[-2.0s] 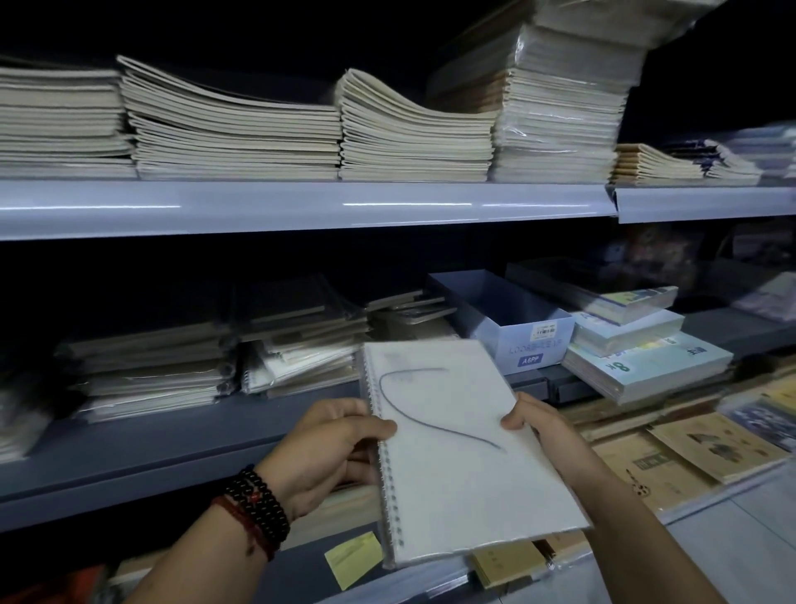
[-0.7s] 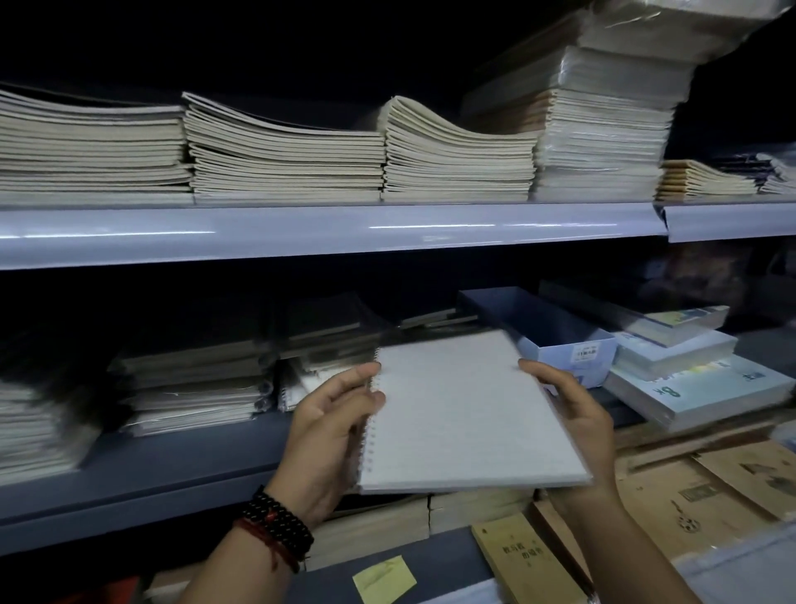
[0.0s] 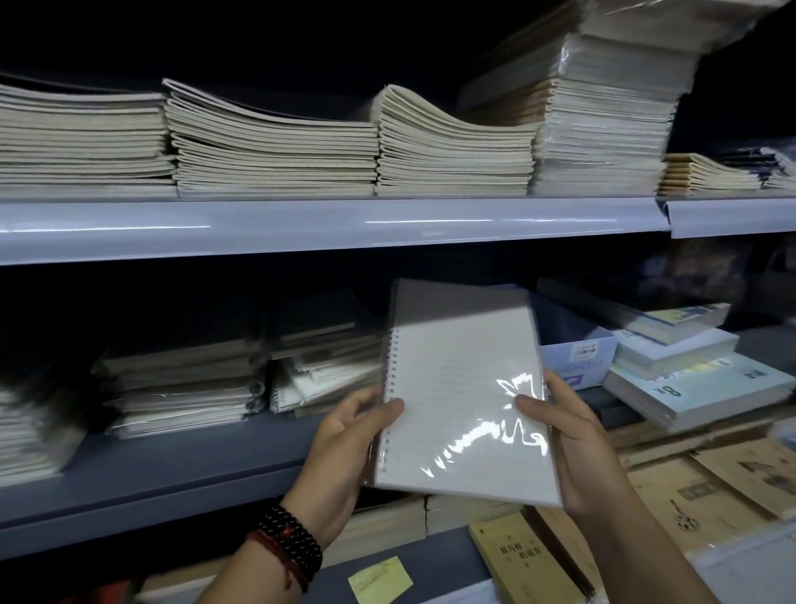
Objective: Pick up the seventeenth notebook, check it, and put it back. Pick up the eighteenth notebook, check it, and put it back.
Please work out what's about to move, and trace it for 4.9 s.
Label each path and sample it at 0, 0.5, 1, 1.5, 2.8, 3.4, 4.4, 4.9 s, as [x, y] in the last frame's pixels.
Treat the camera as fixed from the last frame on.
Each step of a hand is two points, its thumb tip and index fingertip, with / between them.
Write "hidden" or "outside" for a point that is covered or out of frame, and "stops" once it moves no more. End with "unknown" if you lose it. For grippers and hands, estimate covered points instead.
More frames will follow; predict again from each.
white spiral notebook in plastic wrap: [464, 389] [421, 365] [329, 340] [97, 360] outside outside hidden hidden
left hand: [401, 407]/[401, 390] [368, 423]/[372, 408] [274, 406]/[259, 397] outside outside outside [340, 387]/[337, 383] [413, 404]/[413, 389]
right hand: [517, 405]/[510, 369] [465, 439]/[476, 355] [391, 384]/[392, 366] [195, 393]/[200, 377] outside/[15, 328] outside [426, 410]/[421, 385] [441, 399]/[441, 384]

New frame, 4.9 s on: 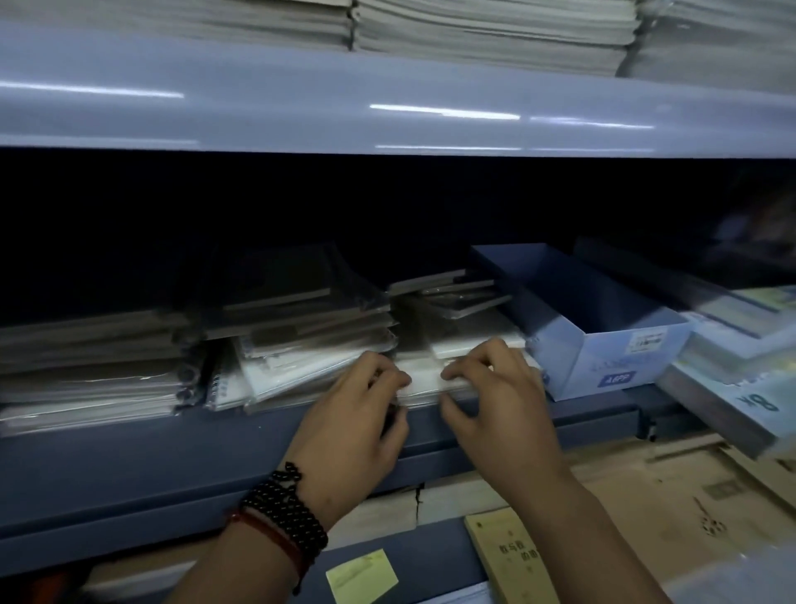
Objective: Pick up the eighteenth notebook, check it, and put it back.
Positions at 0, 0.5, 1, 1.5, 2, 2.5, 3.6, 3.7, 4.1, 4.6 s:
white spiral notebook in plastic wrap: [454, 365] [454, 365] [466, 369] [471, 376] [469, 372] [470, 405] [490, 400] [487, 421] [488, 425] [490, 456]
left hand: [405, 405]/[407, 382] [418, 404]/[423, 370] [415, 400]/[423, 362] [406, 409]/[427, 362] [409, 405]/[428, 355] [418, 408]/[439, 373] [411, 405]/[423, 359] [416, 405]/[429, 360] [410, 409]/[425, 361] [388, 434]/[390, 451]
right hand: [444, 397]/[446, 377] [450, 379]/[451, 361] [462, 403]/[442, 378] [463, 395]/[447, 378] [455, 419]/[434, 388] [469, 392]/[470, 376] [486, 459]/[438, 400] [498, 508]/[447, 443] [552, 425]/[552, 433] [550, 436]/[543, 441]

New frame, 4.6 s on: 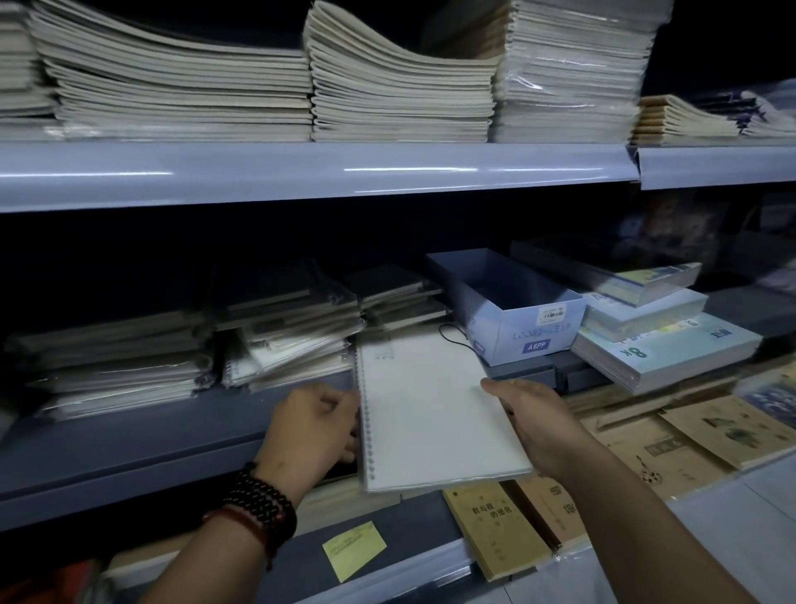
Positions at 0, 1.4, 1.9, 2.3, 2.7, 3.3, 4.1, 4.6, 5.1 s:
white spiral notebook in plastic wrap: [435, 405] [430, 383] [449, 387] [409, 391] [403, 358] [398, 340] [305, 327] outside outside
left hand: [356, 389]/[359, 403] [350, 396]/[354, 372] [331, 388]/[335, 360] [323, 390]/[314, 348] [328, 387]/[330, 362] [336, 432]/[328, 389] [241, 409]/[232, 377] outside outside
right hand: [477, 385]/[476, 392] [499, 362]/[502, 351] [517, 376]/[515, 354] [490, 370]/[498, 329] [470, 375]/[478, 341] [449, 403]/[468, 327] [362, 386]/[371, 359] outside/[42, 362] outside

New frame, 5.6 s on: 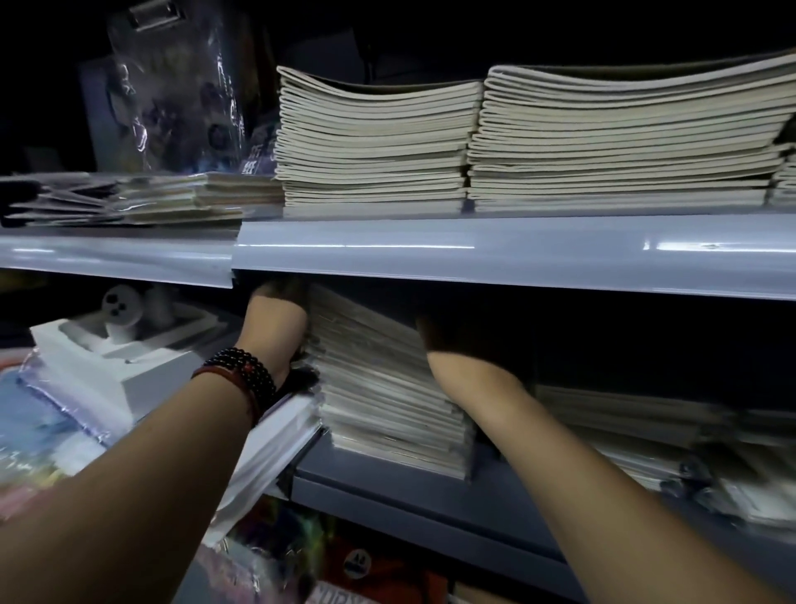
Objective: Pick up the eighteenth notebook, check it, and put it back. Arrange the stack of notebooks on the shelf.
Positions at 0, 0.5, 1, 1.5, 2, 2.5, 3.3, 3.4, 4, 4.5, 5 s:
white spiral notebook in plastic wrap: [367, 303] [394, 310] hidden hidden hidden hidden hidden hidden hidden hidden hidden
left hand: [297, 292]/[310, 298] [325, 389]/[325, 374] [666, 566]/[637, 524] outside outside outside outside outside outside outside outside
right hand: [420, 309]/[449, 299] [518, 416]/[534, 401] outside outside outside outside outside outside outside outside unknown

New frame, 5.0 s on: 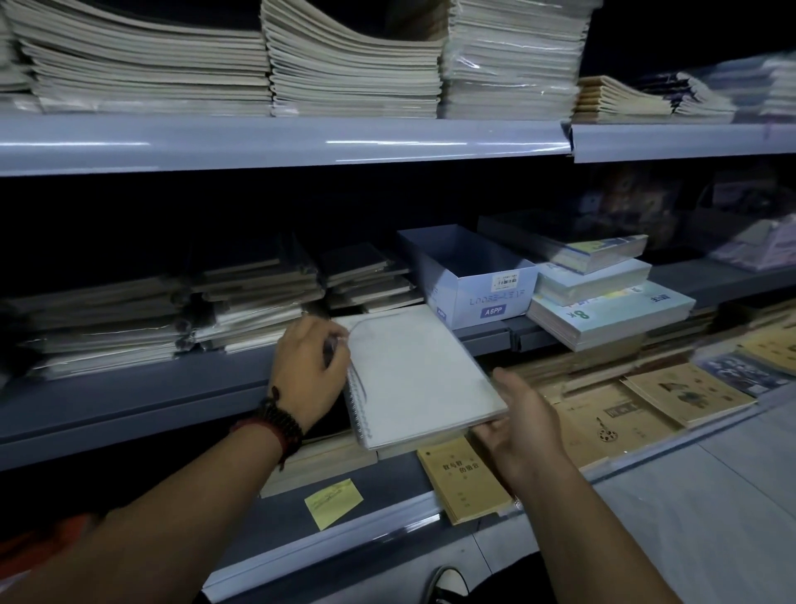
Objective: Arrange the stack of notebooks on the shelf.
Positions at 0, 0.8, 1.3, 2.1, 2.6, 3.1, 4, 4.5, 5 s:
white spiral notebook in plastic wrap: [413, 374] [396, 378] [360, 347] [350, 320] [346, 303] [320, 294] outside outside outside
left hand: [340, 341]/[347, 342] [330, 381]/[330, 370] [294, 343]/[299, 341] [269, 320]/[271, 286] [270, 328]/[284, 314] [265, 348]/[252, 322] outside unknown
right hand: [484, 374]/[482, 373] [451, 378]/[450, 377] [420, 335]/[427, 333] [432, 291]/[423, 267] [406, 315]/[409, 301] [375, 339]/[387, 317] outside unknown

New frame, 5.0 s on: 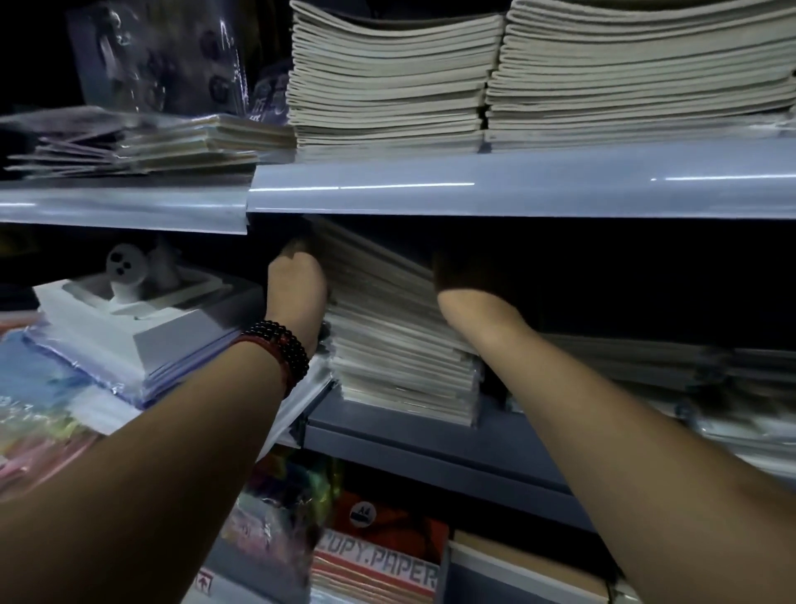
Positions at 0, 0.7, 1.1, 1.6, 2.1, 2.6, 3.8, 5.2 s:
white spiral notebook in plastic wrap: [377, 247] [384, 248] [399, 250] [399, 250] [399, 250] [399, 250] hidden hidden
bunch of plastic-wrapped notebooks: [622, 351] [622, 351] [622, 351] [622, 351] [616, 330] [629, 335] outside outside
left hand: [301, 264]/[321, 257] [350, 298]/[318, 266] [454, 386]/[451, 343] [575, 354]/[552, 349] [551, 339]/[554, 364] [555, 328]/[551, 340] [694, 348]/[694, 348] outside
right hand: [438, 249]/[456, 256] [449, 282]/[473, 328] [550, 365]/[560, 338] [623, 361]/[669, 384] [643, 361]/[635, 349] [677, 357]/[679, 366] outside outside

